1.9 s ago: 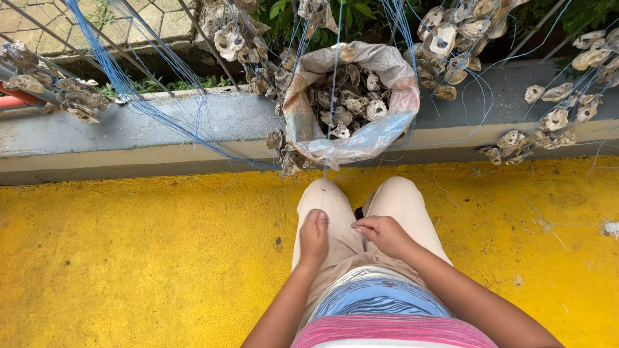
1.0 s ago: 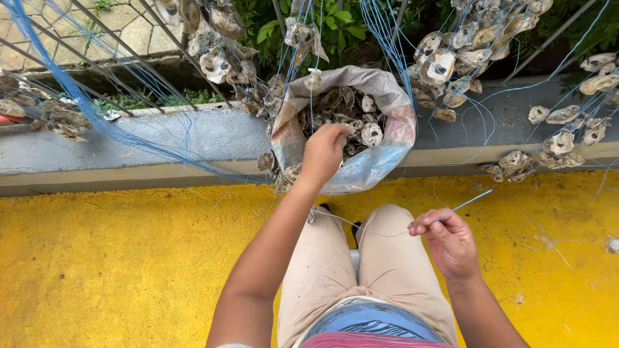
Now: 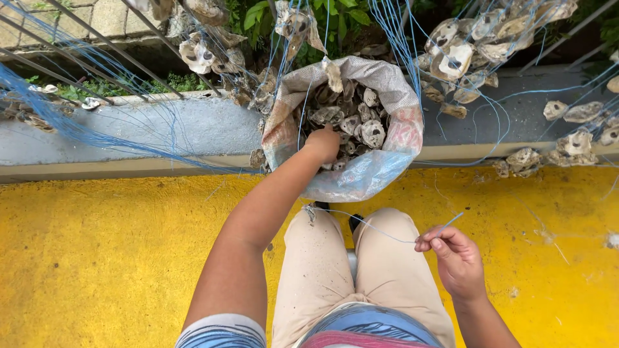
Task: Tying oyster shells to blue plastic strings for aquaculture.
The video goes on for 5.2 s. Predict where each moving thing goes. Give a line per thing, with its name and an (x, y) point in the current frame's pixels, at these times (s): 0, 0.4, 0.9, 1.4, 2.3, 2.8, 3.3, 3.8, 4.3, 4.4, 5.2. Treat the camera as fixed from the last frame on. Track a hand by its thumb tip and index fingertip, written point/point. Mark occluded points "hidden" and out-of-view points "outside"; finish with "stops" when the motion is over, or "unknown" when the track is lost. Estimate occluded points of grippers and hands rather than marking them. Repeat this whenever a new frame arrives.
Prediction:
white oval oyster shell: hidden hidden hidden (341, 168) (335, 245) (333, 269) (311, 267) (324, 296) (307, 300) (311, 301) (337, 298)
blue string with tied shells: (366, 223) (362, 226) (362, 250) (368, 260) (353, 250) (357, 272) (351, 296) (317, 268) (315, 256) (325, 253) (334, 239)
left hand: (328, 158)/(329, 145) (321, 126)/(321, 116) (334, 142)/(334, 134) (344, 166)/(345, 151) (341, 243)/(336, 234) (340, 269)/(333, 265) (322, 271)/(310, 254) (331, 301)/(327, 288) (307, 278)/(309, 276) (312, 278)/(315, 279) (334, 271)/(344, 266)
right hand: (436, 243)/(430, 241) (421, 244)/(415, 242) (421, 233)/(417, 224) (386, 239)/(381, 237) (363, 237)/(363, 233) (398, 246)/(388, 246) (404, 295)/(391, 281) (338, 314)/(341, 298) (318, 264)/(320, 260) (328, 269)/(328, 264) (349, 251)/(345, 251)

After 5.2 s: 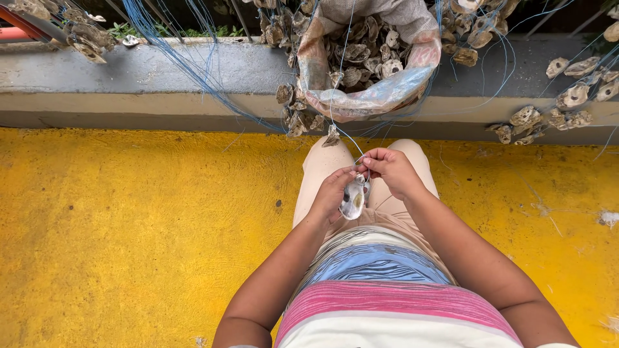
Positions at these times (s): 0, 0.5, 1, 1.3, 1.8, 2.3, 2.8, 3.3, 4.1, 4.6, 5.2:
white oval oyster shell: (353, 198) (355, 187) (358, 181) (360, 184) (358, 178) (343, 160) (352, 175) (362, 198) (343, 199) stops
blue string with tied shells: (354, 145) (368, 151) (368, 138) (362, 143) (355, 151) (361, 162) (371, 165) (371, 164) (347, 159) (361, 156) (364, 160)
left hand: (353, 172)/(361, 170) (351, 162)/(358, 160) (355, 156)/(363, 151) (350, 153)/(369, 146) (350, 146)/(361, 148) (331, 141)/(340, 142) (332, 158)/(336, 159) (355, 177)/(369, 177) (345, 169)/(356, 174) (348, 173)/(357, 182) (354, 172)/(350, 171)
right hand: (367, 158)/(362, 160) (367, 159)/(377, 150) (378, 138)/(377, 137) (377, 144)/(377, 142) (376, 152)/(377, 150) (381, 165)/(381, 166) (412, 153)/(407, 155) (400, 131)/(395, 136) (384, 156)/(380, 151) (358, 165)/(359, 170) (373, 164)/(360, 159)

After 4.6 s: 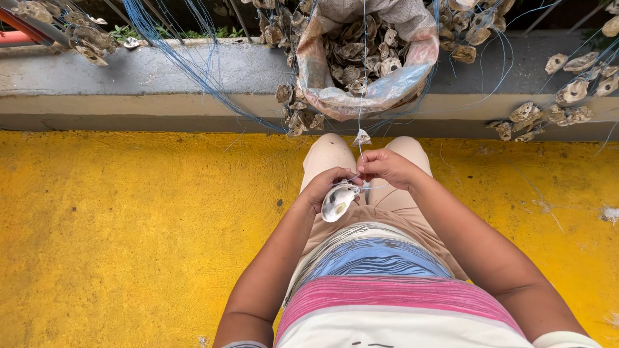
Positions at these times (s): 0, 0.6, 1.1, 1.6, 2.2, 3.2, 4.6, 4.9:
white oval oyster shell: (339, 201) (342, 199) (347, 200) (351, 206) (361, 201) (347, 161) (289, 185) (278, 180)
blue string with tied shells: (362, 155) (365, 158) (364, 158) (357, 155) (355, 168) (335, 142) (294, 150) (295, 148)
left hand: (349, 171)/(359, 181) (356, 170)/(351, 170) (360, 173)/(354, 172) (358, 163)/(365, 151) (355, 158)/(355, 163) (326, 124)/(332, 122) (281, 179)/(292, 179) (292, 178)/(285, 178)
right hand: (360, 164)/(360, 169) (374, 163)/(361, 157) (362, 168)/(361, 168) (375, 173)/(368, 169) (368, 189)/(366, 183) (382, 169)/(379, 178) (305, 139)/(308, 128) (311, 120)/(328, 115)

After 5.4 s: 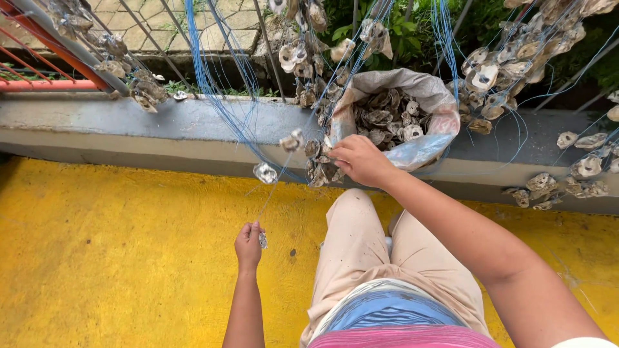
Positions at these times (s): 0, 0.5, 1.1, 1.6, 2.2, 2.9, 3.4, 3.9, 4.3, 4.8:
woven sack of oyster shells: (395, 119) (395, 119) (399, 111) (400, 110) (400, 107) (398, 104) (396, 109) (396, 108) (395, 110) (395, 118)
white oval oyster shell: (262, 240) (283, 200) hidden hidden hidden hidden hidden hidden hidden hidden
blue string with tied shells: (280, 169) (293, 156) hidden hidden hidden hidden hidden hidden hidden hidden
left hand: (258, 224)/(264, 233) (278, 187)/(277, 192) (362, 126)/(356, 134) (347, 129)/(341, 127) (335, 141)/(331, 127) (342, 117)/(345, 99) (341, 122)/(344, 105) (341, 121)/(350, 106) (347, 116)/(353, 105) (369, 127)/(379, 120)
right hand: (334, 170)/(330, 160) (386, 191)/(383, 162) (395, 178)/(393, 160) (388, 154)/(386, 150) (371, 131)/(367, 131) (403, 140)/(397, 144) (346, 135)/(346, 113) (372, 138)/(365, 130) (398, 153)/(395, 125) (411, 151)/(407, 134)

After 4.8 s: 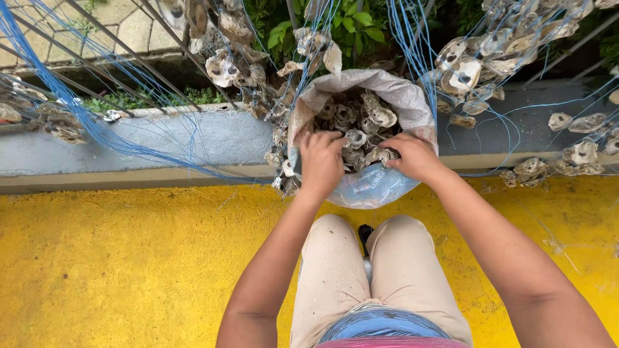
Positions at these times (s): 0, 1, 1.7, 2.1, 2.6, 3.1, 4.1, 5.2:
bundle of blue strings: (411, 43) (411, 43) outside outside outside outside (406, 26) (406, 26)
single blue string: hidden hidden hidden hidden hidden hidden (302, 215) (361, 176)
left hand: (334, 149)/(344, 138) (381, 67)/(389, 54) outside outside outside outside (261, 237)/(263, 237) (336, 166)/(335, 168)
right hand: (387, 164)/(381, 144) outside outside outside outside outside (387, 186)/(389, 181) (390, 172)/(384, 165)

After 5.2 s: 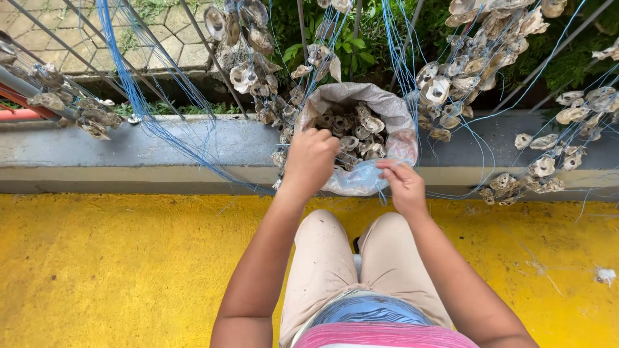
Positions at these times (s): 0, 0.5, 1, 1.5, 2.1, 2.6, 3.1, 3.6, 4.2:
single blue string: (358, 166) (380, 155) (356, 187) (388, 232) (391, 229) (388, 227) (390, 236) (382, 251) (376, 227)
rough pale oyster shell: hidden hidden hidden hidden hidden hidden (354, 133) (361, 155) (364, 175)
left hand: (338, 150)/(337, 152) (344, 167)/(348, 167) (330, 177)/(332, 178) (356, 126)/(356, 127) (342, 123)/(344, 124) (343, 152)/(337, 142) (345, 145)/(351, 124) (361, 159)/(354, 150) (368, 173)/(367, 174)
right hand: (384, 169)/(378, 163) (409, 172)/(407, 151) (381, 195)/(375, 178) (413, 175)/(409, 173) (418, 177)/(413, 174) (412, 177)/(407, 175) (402, 170)/(398, 169) (373, 176)/(370, 179) (369, 158)/(364, 158)

